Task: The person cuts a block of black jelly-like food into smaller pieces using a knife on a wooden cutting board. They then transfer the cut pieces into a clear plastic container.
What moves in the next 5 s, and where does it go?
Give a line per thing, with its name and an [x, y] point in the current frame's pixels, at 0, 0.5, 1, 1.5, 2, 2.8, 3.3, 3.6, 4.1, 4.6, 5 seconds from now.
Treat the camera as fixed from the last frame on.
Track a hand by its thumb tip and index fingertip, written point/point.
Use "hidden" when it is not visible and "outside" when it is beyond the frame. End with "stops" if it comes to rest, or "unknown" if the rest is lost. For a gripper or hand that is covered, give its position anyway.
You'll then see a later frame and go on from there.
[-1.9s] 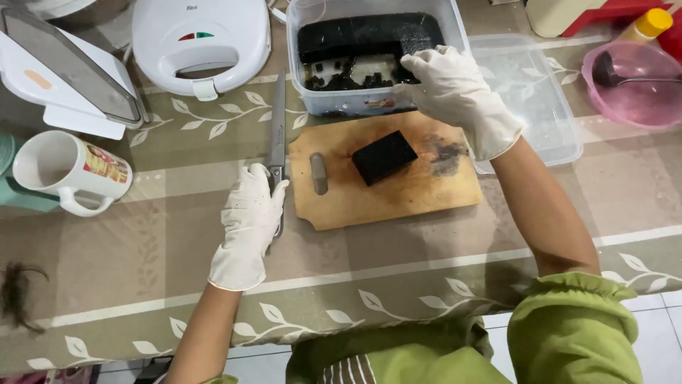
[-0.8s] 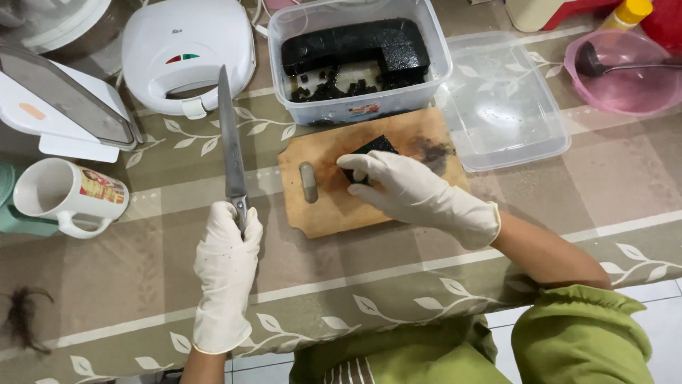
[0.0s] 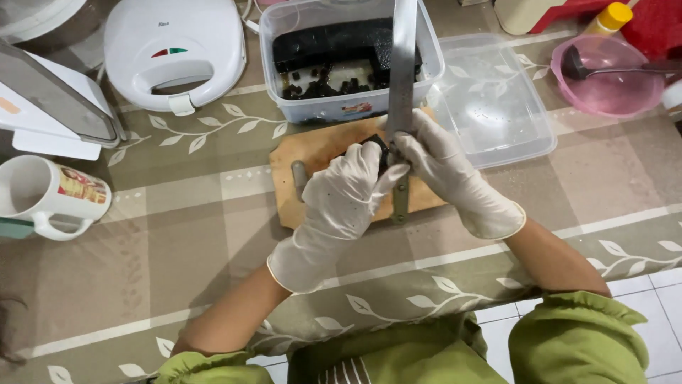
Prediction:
long steel kitchen knife: [401, 101] [434, 160] [434, 88] [427, 88] [431, 114] [431, 188] [431, 193] [429, 196] [427, 196] [425, 195] [449, 159]
left hand: [400, 167]/[370, 162] [384, 173]/[360, 133] [378, 163]/[355, 146] [384, 171]/[357, 148] [371, 176]/[358, 135] [394, 169]/[371, 132] [390, 165]/[371, 129] [389, 167]/[370, 130] [389, 166]/[371, 132] [386, 166]/[369, 133] [384, 160]/[360, 137]
right hand: [390, 135]/[386, 133] [444, 186]/[442, 175] [438, 107]/[439, 103] [434, 102]/[422, 104] [444, 144]/[439, 136] [439, 208]/[427, 166] [441, 213]/[427, 174] [441, 215]/[425, 177] [440, 216]/[423, 178] [439, 215]/[420, 177] [461, 183]/[446, 136]

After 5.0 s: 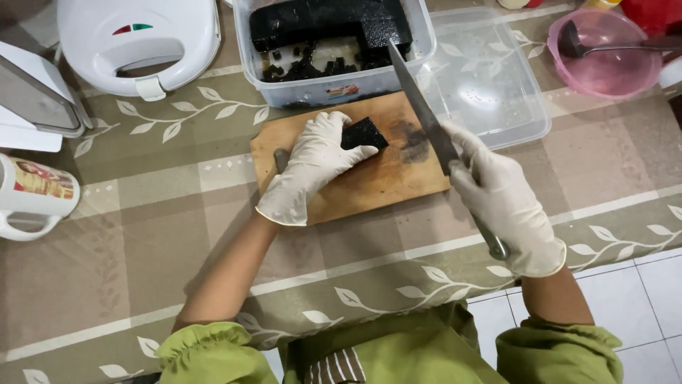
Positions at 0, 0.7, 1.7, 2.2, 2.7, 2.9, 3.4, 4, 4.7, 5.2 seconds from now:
long steel kitchen knife: [442, 147] [441, 114] [440, 121] [440, 124] [439, 128] [440, 133] [433, 170] [422, 180] [420, 183] [416, 179]
left hand: [373, 147]/[348, 122] [379, 165]/[356, 128] [366, 144]/[354, 119] [360, 131]/[364, 130] [374, 158]/[361, 124] [373, 158]/[356, 115] [375, 161]/[354, 113] [382, 154]/[361, 114] stops
right hand: [455, 173]/[439, 122] [456, 131]/[444, 93] [451, 131]/[442, 99] [451, 133]/[441, 103] [450, 135]/[439, 105] [441, 160]/[442, 113] [427, 192]/[432, 141] [426, 204]/[421, 166] [430, 207]/[417, 167] [426, 206]/[413, 164]

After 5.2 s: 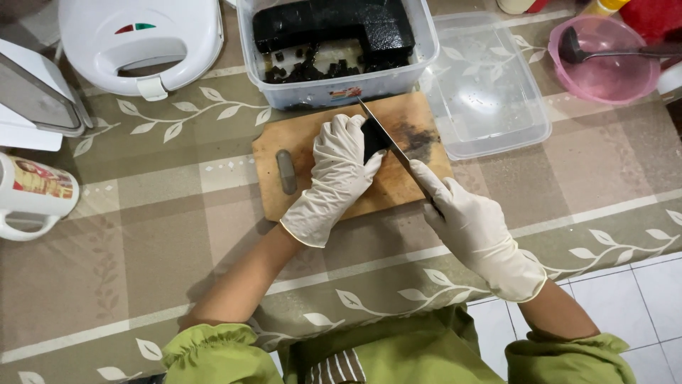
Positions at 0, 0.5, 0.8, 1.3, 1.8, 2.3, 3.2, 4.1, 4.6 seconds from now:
long steel kitchen knife: [418, 181] [417, 182] [420, 185] [415, 180] [413, 180] [412, 182] [414, 196] [418, 190] [431, 186]
right hand: [427, 207]/[415, 166] [429, 208]/[415, 167] [432, 210]/[417, 169] [427, 206]/[412, 163] [425, 205]/[410, 164] [424, 207]/[410, 165] [429, 218]/[412, 183] [430, 211]/[415, 174] [433, 209]/[429, 165]

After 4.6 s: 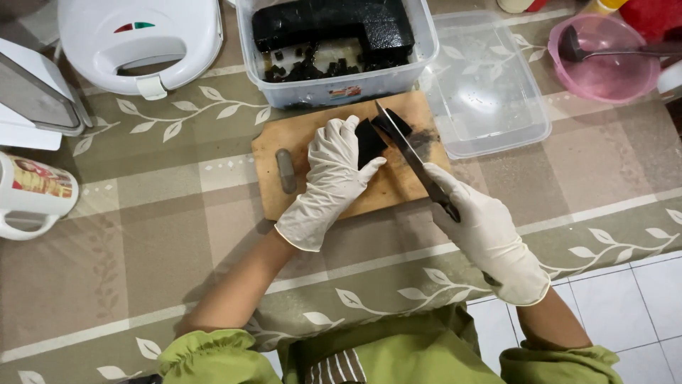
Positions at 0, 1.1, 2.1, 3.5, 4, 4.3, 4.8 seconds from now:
long steel kitchen knife: [430, 186] [417, 186] [409, 178] [411, 182] [407, 178] stops
right hand: [432, 208]/[429, 165] [427, 210]/[414, 168] [423, 203]/[407, 162] [426, 210]/[409, 170] [421, 204]/[404, 165] stops

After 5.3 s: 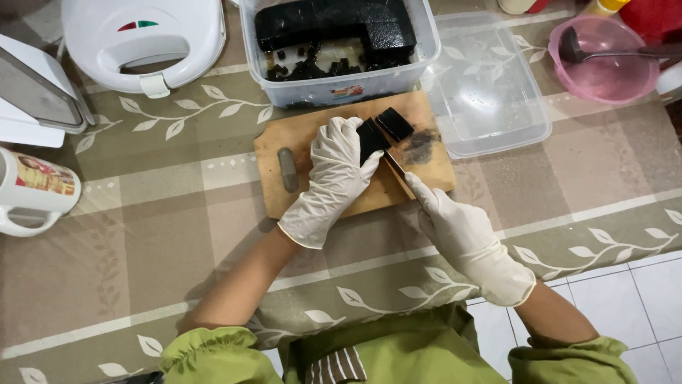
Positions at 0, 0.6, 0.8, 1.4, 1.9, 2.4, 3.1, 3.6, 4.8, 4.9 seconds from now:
long steel kitchen knife: [410, 187] [405, 180] [406, 178] [435, 180] [418, 183] [413, 182] [408, 176] [402, 172] stops
right hand: [427, 213]/[411, 178] [429, 203]/[402, 174] [424, 202]/[402, 172] [438, 203]/[431, 161] [428, 207]/[416, 166] [426, 208]/[411, 168] [420, 203]/[405, 163] [416, 195]/[397, 158] [415, 201]/[395, 164] [417, 203]/[396, 167]

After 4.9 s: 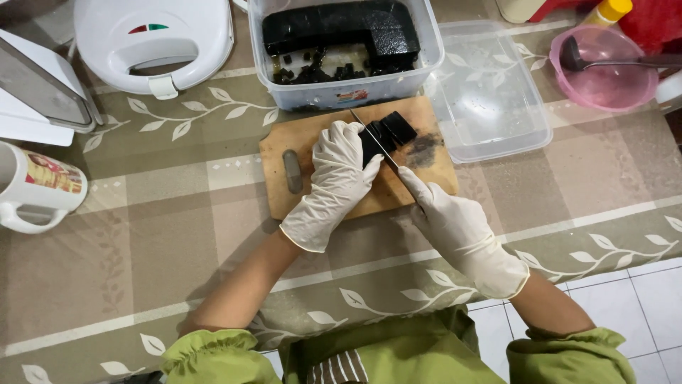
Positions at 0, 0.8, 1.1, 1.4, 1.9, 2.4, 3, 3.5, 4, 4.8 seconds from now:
long steel kitchen knife: [406, 179] [407, 187] [419, 200] [407, 184] [420, 180] [439, 185] [425, 186] [413, 188] stops
left hand: [378, 159]/[359, 128] [378, 159]/[358, 128] [378, 159]/[358, 129] [378, 159]/[358, 129] [380, 160]/[359, 128] [372, 175]/[345, 131] [371, 171]/[344, 126] [376, 167]/[353, 129] stops
right hand: [420, 206]/[400, 169] [423, 212]/[401, 176] [436, 227]/[417, 195] [429, 207]/[404, 177] [427, 199]/[413, 162] [438, 203]/[433, 163] [428, 209]/[421, 163] [416, 210]/[409, 172] [419, 212]/[409, 170] [422, 211]/[407, 172]

